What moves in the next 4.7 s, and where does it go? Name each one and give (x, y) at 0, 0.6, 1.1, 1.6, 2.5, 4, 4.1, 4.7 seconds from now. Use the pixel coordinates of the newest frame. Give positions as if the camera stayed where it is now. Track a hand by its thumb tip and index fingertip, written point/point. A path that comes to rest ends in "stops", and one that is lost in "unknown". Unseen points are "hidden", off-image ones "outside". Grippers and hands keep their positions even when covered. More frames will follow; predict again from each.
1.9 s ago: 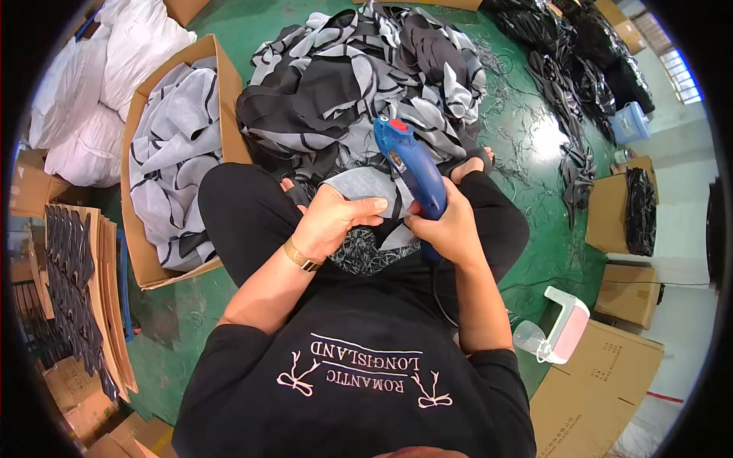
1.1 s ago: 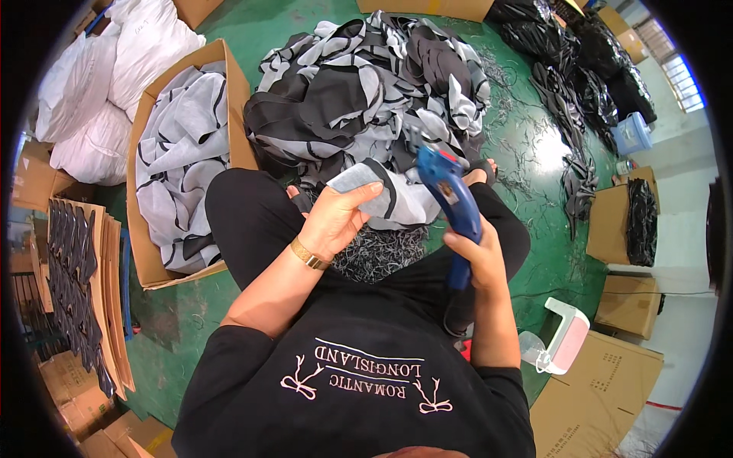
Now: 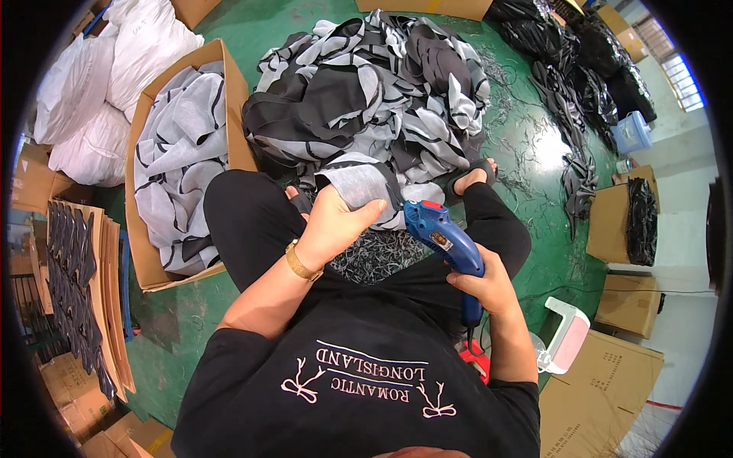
blue electric scissors: (449, 240) (420, 175) (457, 238) (442, 253) (444, 174) (434, 237) stops
grey fabric piece with black trim: (366, 189) (381, 201) (383, 197) (384, 191) (401, 202) (371, 204) (371, 205) (369, 224)
left hand: (383, 205)/(384, 186) (403, 230)/(408, 211) (382, 189)/(392, 176) (383, 197)/(393, 179) (407, 236)/(416, 219) (366, 196)/(373, 188) (366, 197)/(374, 189) (361, 217)/(359, 217)
right hand: (450, 279)/(450, 254) (409, 222)/(421, 200) (463, 276)/(448, 266) (451, 290)/(436, 277) (436, 218)/(438, 199) (439, 275)/(432, 257) (439, 276)/(432, 258) (447, 279)/(434, 260)

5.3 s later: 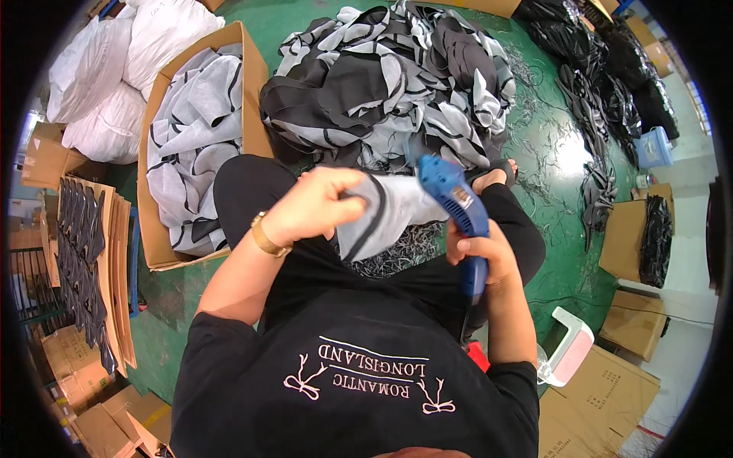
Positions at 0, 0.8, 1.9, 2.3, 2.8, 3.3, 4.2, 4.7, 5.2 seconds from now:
blue electric scissors: (460, 206) (542, 166) (507, 157) (443, 168) (434, 179) (423, 182) (419, 182) (452, 215) (448, 225)
grey fabric piece with black trim: (381, 212) (180, 186) stops
grey fabric piece with black trim: (441, 192) (441, 192) (445, 162) (414, 208) (396, 237) (367, 181) (367, 182) (348, 155) (353, 158)
left hand: (356, 200)/(357, 200) (385, 163)/(386, 156) (431, 178)/(434, 158) (418, 178)/(430, 174) (368, 172)/(397, 175) (392, 198)/(398, 190) (397, 205)/(401, 189) (375, 166)/(376, 154) (379, 169)/(379, 152)
right hand: (467, 246)/(452, 232) (539, 192)/(526, 180) (496, 175)/(491, 169) (428, 202)/(437, 183) (417, 227)/(431, 195) (410, 228)/(425, 201) (414, 227)/(425, 199) (446, 256)/(450, 234) (445, 267)/(445, 246)

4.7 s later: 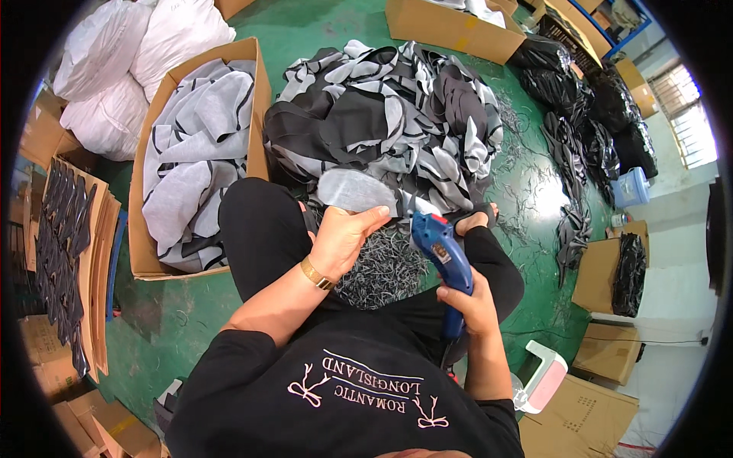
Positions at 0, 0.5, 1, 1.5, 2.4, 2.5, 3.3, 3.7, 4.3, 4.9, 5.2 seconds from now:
blue electric scissors: (446, 255) (440, 263) (448, 267) (448, 223) (442, 282) (442, 283) (447, 280) (452, 240) (455, 261) (440, 279) (458, 263)
grey fabric piece with black trim: (361, 195) (366, 198) (372, 205) (398, 230) (379, 231) (379, 231) (383, 236) (390, 256) (387, 251) (389, 253) (393, 249)
left hand: (383, 207)/(382, 195) (388, 210)/(387, 194) (391, 232)/(394, 208) (403, 259)/(412, 236) (382, 204)/(384, 192) (384, 208)/(385, 194) (393, 239)/(394, 226) (400, 252)/(406, 244) (393, 221)/(399, 203) (400, 230)/(409, 200) (400, 230)/(407, 209)
right hand: (439, 291)/(442, 272) (437, 301)/(436, 283) (447, 305)/(444, 285) (430, 264)/(440, 242) (442, 317)/(441, 297) (442, 318)/(440, 298) (445, 318)/(442, 300) (439, 284)/(441, 264) (456, 299)/(442, 283) (444, 318)/(431, 302) (457, 303)/(444, 287)

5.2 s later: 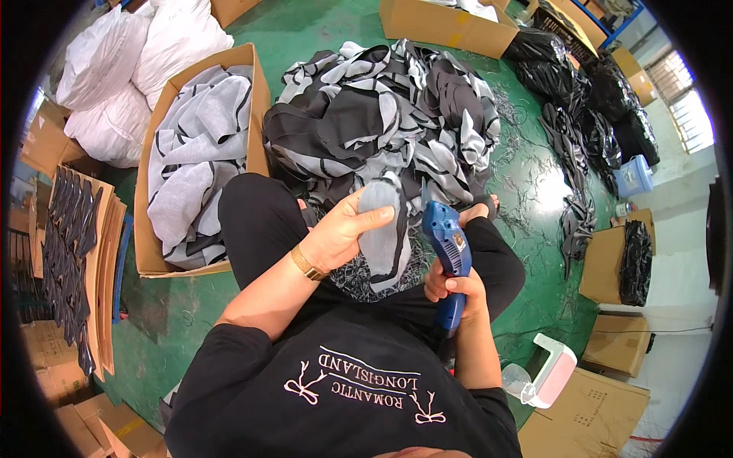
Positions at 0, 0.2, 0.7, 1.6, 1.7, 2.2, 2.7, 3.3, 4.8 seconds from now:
blue electric scissors: (451, 246) (450, 250) (439, 268) (435, 280) (434, 279) (433, 266) (452, 254) (442, 264) (420, 218)
grey fabric piece with black trim: (384, 232) (380, 224) (372, 230) (383, 243) (383, 242) (383, 239) (378, 222) (373, 218) (399, 265)
left hand: (389, 213)/(396, 193) (380, 195)/(388, 188) (383, 205)/(386, 182) (389, 215)/(401, 192) (390, 216)/(402, 192) (394, 223)/(405, 196) (383, 204)/(389, 193) (386, 218)/(387, 198) (381, 203)/(407, 211)
right hand: (452, 286)/(438, 271) (453, 289)/(442, 273) (443, 306)/(434, 291) (443, 316)/(429, 302) (442, 315)/(428, 302) (441, 303)/(427, 291) (447, 292)/(446, 273) (441, 301)/(438, 284) (414, 263)/(418, 232)

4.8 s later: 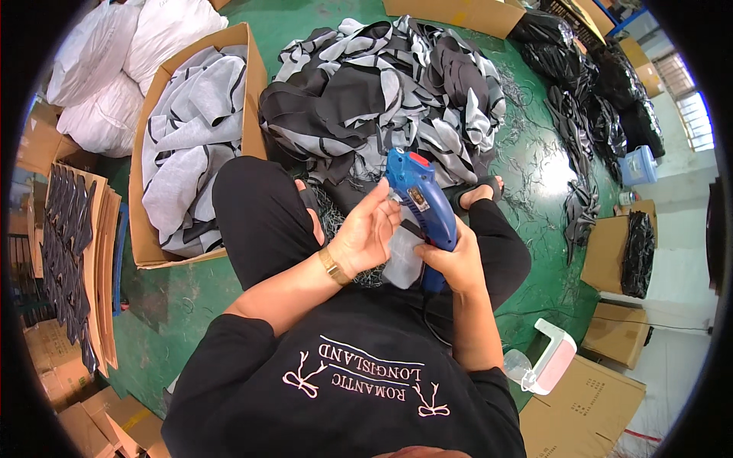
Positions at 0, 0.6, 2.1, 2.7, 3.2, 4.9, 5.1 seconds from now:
blue electric scissors: (426, 203) (450, 206) (458, 236) (435, 176) (457, 206) (449, 206) (448, 257)
grey fabric piece with black trim: (403, 252) (373, 180) (369, 174) (392, 194) (382, 202) (384, 210) (388, 199)
left hand: (384, 185)/(412, 193) (390, 179)/(395, 165) (382, 199)/(394, 184) (396, 228)/(408, 210) (381, 179)/(385, 174) (393, 196)/(401, 180) (388, 191)/(400, 176)
right hand: (419, 250)/(423, 216) (441, 248)/(446, 226) (460, 279)/(454, 262) (421, 221)/(433, 200) (450, 250)/(449, 233) (444, 244)/(438, 234) (456, 292)/(445, 281)

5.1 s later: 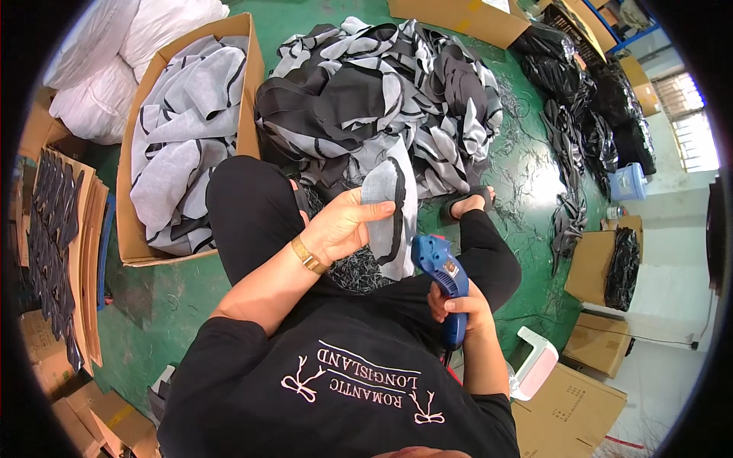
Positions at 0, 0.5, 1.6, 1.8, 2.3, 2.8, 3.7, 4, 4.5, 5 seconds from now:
blue electric scissors: (444, 271) (439, 273) (460, 218) (433, 193) (436, 255) (427, 255) (432, 262) (431, 263) (471, 230) (493, 204)
grey fabric piece with black trim: (389, 212) (391, 209) (400, 207) (401, 231) (372, 212) (367, 208) (376, 231) (373, 240) (361, 208) hidden
left hand: (390, 204)/(402, 189) (397, 215)/(407, 197) (404, 236)/(415, 218) (412, 245)/(421, 231) (377, 201)/(380, 191) (378, 208)/(380, 195) (376, 241)/(385, 220) (370, 253)/(383, 229) (352, 220)/(362, 189) (228, 134)/(217, 121)
right hand: (451, 306)/(439, 294) (447, 311)/(432, 297) (453, 259)/(445, 242) (419, 244)/(430, 221) (436, 291)/(436, 271) (428, 293)/(426, 275) (434, 299)/(426, 285) (437, 302)/(430, 288) (470, 266)/(456, 250) (490, 238)/(479, 222)

